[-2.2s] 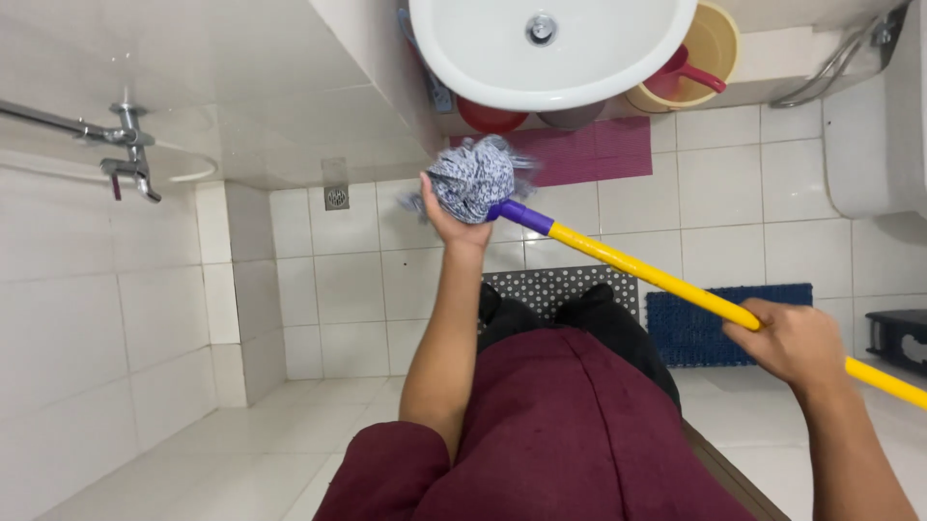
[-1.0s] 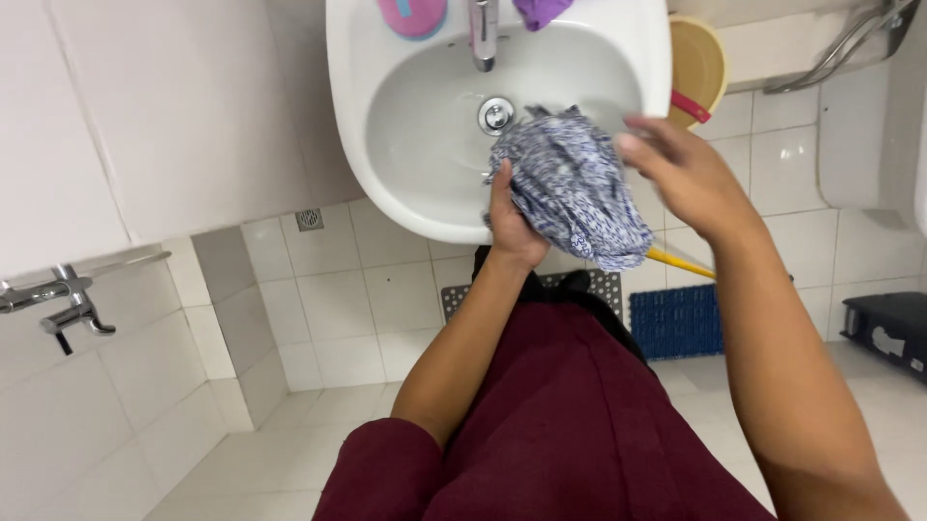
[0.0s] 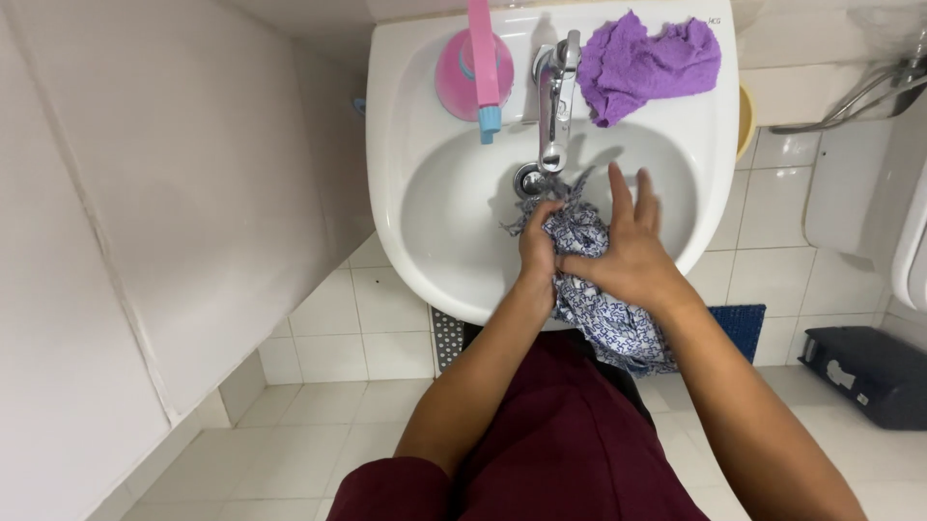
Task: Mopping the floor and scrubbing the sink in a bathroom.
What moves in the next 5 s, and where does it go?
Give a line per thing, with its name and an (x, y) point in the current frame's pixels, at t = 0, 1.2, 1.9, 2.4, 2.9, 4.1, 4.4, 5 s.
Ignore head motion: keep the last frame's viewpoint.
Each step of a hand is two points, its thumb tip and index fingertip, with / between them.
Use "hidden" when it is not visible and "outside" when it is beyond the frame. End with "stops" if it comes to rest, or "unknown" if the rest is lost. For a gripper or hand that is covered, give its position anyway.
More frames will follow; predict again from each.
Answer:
string mop with yellow handle: (601, 297) (627, 289) (606, 242) (609, 250) (633, 255) (675, 241) (726, 255) (677, 231)
left hand: (553, 205)/(569, 202) (606, 207)/(620, 205) (583, 187)/(593, 210) (588, 207)/(577, 217) (612, 194)/(605, 208) (618, 241)/(637, 193) (605, 251)/(614, 217) (615, 262)/(600, 245)
right hand: (568, 268)/(624, 168) (580, 260)/(617, 230) (581, 280)/(633, 190) (616, 264)/(623, 228) (596, 330)/(657, 228) (649, 249)/(655, 223) (637, 238)/(646, 219) (640, 233)/(658, 217)

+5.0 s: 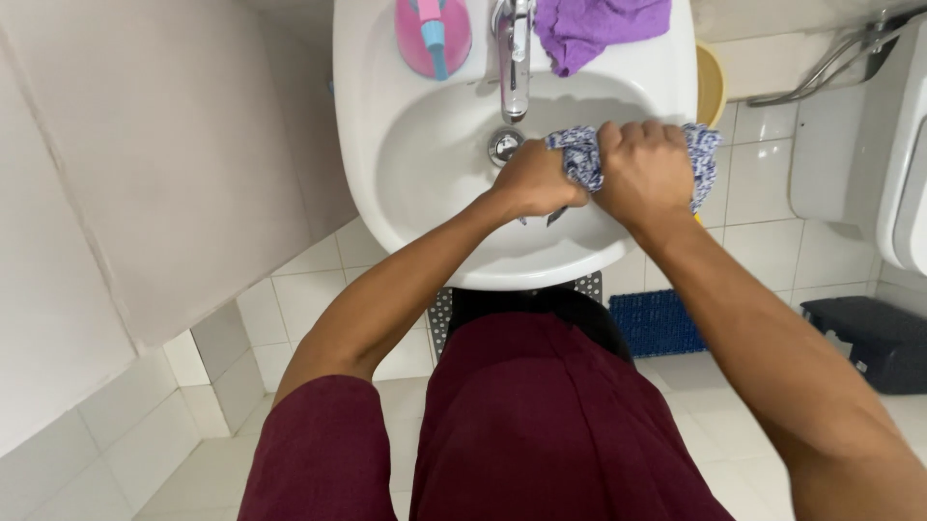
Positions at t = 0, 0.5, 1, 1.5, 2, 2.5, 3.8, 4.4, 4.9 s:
string mop with yellow handle: (637, 162) (629, 158) (640, 173) (664, 192) (591, 161) (663, 239) (643, 232) (644, 233) (642, 254)
left hand: (581, 200)/(567, 187) (568, 219)/(534, 131) (558, 187)/(567, 141) (549, 218)/(550, 204) (517, 160)/(539, 153) (519, 145)/(524, 131) (492, 155)/(505, 152) (491, 155)/(500, 163) (494, 169)/(503, 176)
right hand: (603, 170)/(618, 149) (597, 164)/(599, 154) (600, 179)/(601, 170) (592, 184)/(596, 172) (601, 185)/(613, 152) (538, 235)/(557, 123) (529, 190)/(504, 122) (531, 197)/(523, 157) (560, 306)/(562, 277)

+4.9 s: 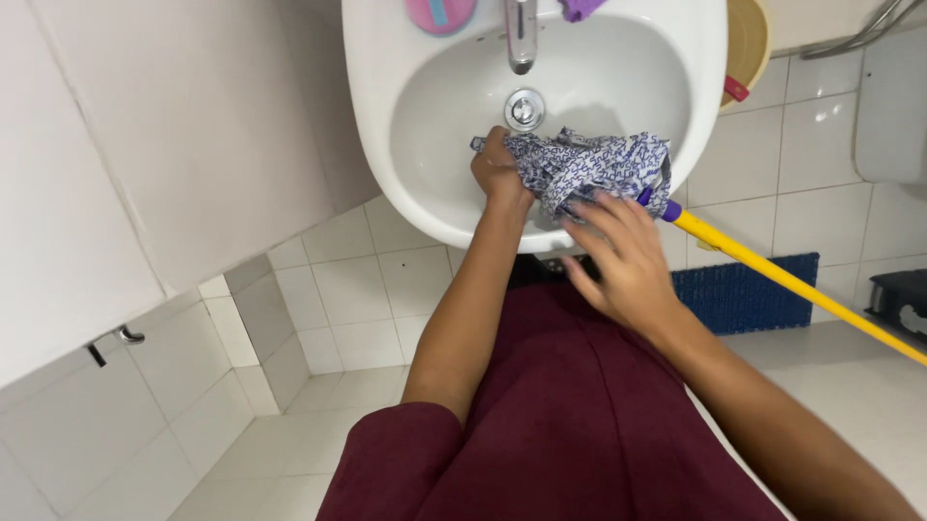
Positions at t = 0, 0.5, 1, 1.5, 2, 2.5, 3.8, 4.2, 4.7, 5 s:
string mop with yellow handle: (663, 207) (654, 222) (575, 356) (594, 362) (618, 373) (612, 397) (601, 321) (427, 349) (437, 400) (523, 378)
left hand: (504, 128)/(514, 135) (502, 186)/(506, 188) (328, 399)/(340, 395) (543, 405)/(528, 374) (702, 430)/(676, 419) (655, 390)/(651, 385) (656, 351)/(655, 339) (491, 347)/(483, 330) (516, 386)/(511, 384) (621, 407)/(613, 397)
right hand: (570, 257)/(569, 223) (747, 246)/(695, 236) (917, 317)/(877, 325) (755, 397)/(747, 406) outside outside unknown

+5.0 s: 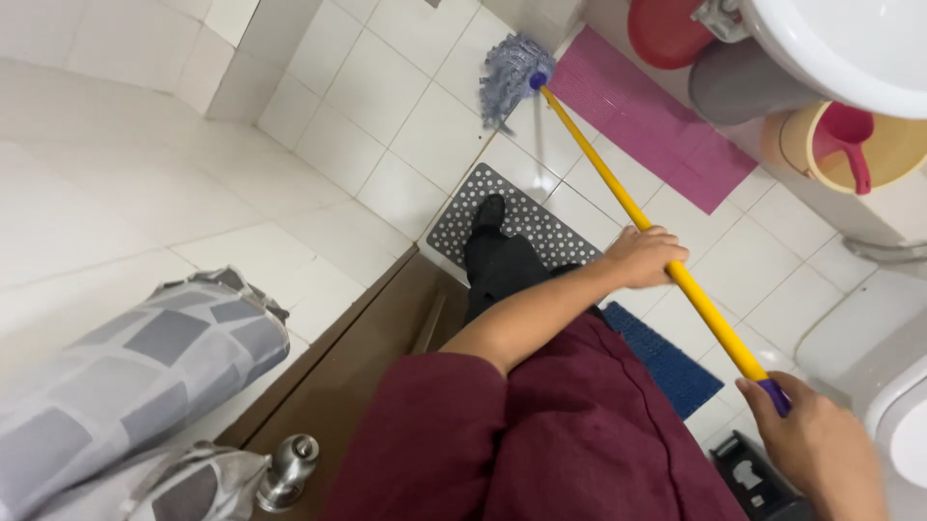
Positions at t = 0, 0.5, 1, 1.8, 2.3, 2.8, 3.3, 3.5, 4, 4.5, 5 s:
string mop with yellow handle: (616, 188) (566, 128) (475, 102) (519, 264) (480, 143) (332, 173) (396, 227) (431, 190) (464, 70) (259, 125) outside
left hand: (678, 279)/(678, 266) (597, 206)/(602, 195) (530, 167)/(520, 160) (599, 271)/(590, 279) (544, 189)/(537, 188) (419, 191)/(410, 196) (476, 227)/(467, 230) (507, 204)/(500, 201) (544, 131)/(531, 131) (355, 125)/(348, 134) (443, 42)/(437, 36)
right hand: (766, 395)/(788, 396) (649, 283)/(661, 290) (564, 264)/(579, 254) (691, 380)/(707, 363) (573, 294)/(584, 293) (472, 293)/(484, 271) (544, 300)/(553, 285) (580, 283)/(589, 275) (572, 267)/(597, 243) (381, 169)/(389, 149) (454, 98)/(472, 84)

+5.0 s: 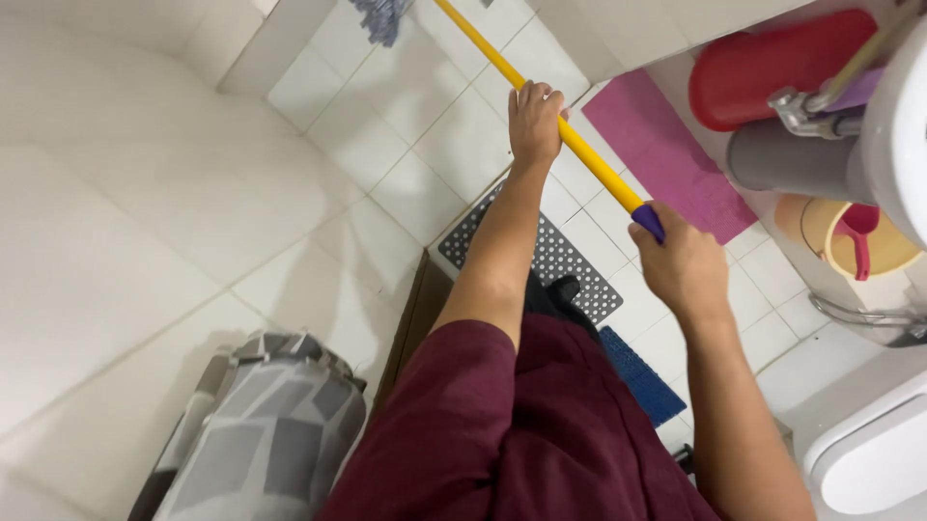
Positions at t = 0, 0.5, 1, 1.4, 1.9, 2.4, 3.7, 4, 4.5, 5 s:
string mop with yellow handle: (507, 69) (607, 151) (601, 304) (576, 347) (625, 225) (584, 370) (577, 184) (609, 136) (616, 168) (551, 199)
left hand: (564, 112)/(560, 105) (654, 206)/(645, 198) (699, 346)/(666, 351) (631, 331)/(624, 336) (677, 239)/(662, 238) (668, 375)/(671, 370) (626, 224)/(627, 230) (635, 179)/(630, 190) (705, 240)/(683, 251) (585, 209)/(563, 207)
right hand: (632, 228)/(646, 211) (721, 347)/(733, 336) outside/(843, 478) (776, 469)/(774, 444) (768, 419)/(783, 388) (864, 505)/(862, 460) (766, 409)/(773, 371) (740, 350)/(750, 326) (867, 486)/(864, 445) (686, 372)/(673, 341)

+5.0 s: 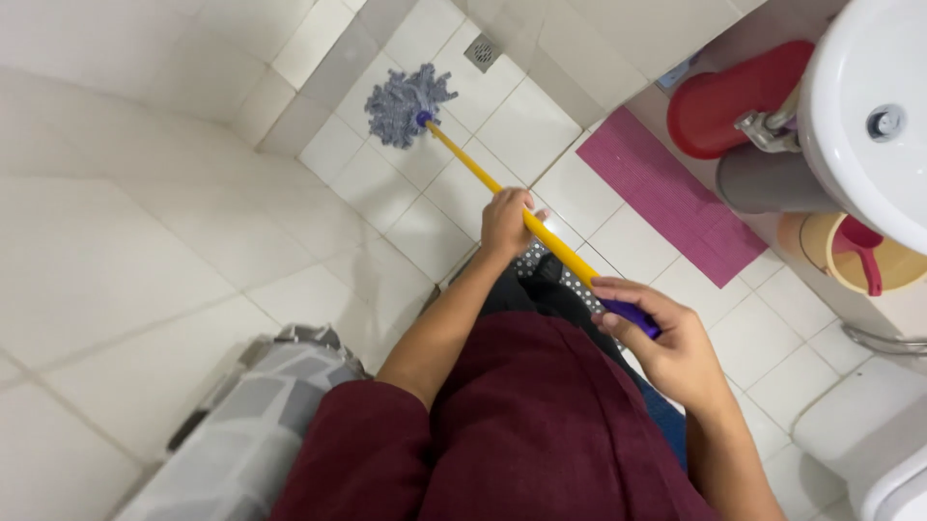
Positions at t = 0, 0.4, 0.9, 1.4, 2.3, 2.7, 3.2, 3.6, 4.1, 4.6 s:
string mop with yellow handle: (490, 182) (448, 154) (279, 99) (144, 95) (329, 126) stops
tiny dark scrap of debris: (509, 191) (509, 191) (509, 191) (509, 191) (509, 191) (509, 191) (509, 191) (510, 198) (551, 238) (627, 323)
left hand: (547, 210)/(528, 210) (481, 163)/(472, 169) (145, 59)/(185, 78) outside (416, 178)/(409, 174) (457, 238)/(452, 234) (455, 246)/(451, 241) (458, 237)/(454, 232) (548, 234)/(548, 232) (625, 317)/(631, 310)
right hand: (606, 317)/(594, 291) (578, 326)/(567, 264) (510, 227)/(508, 214) (451, 185)/(463, 185) (612, 265)/(608, 266) (557, 229)/(557, 232) (507, 199)/(505, 195) (506, 197)/(508, 196) (554, 238)/(554, 237) (648, 332)/(656, 324)

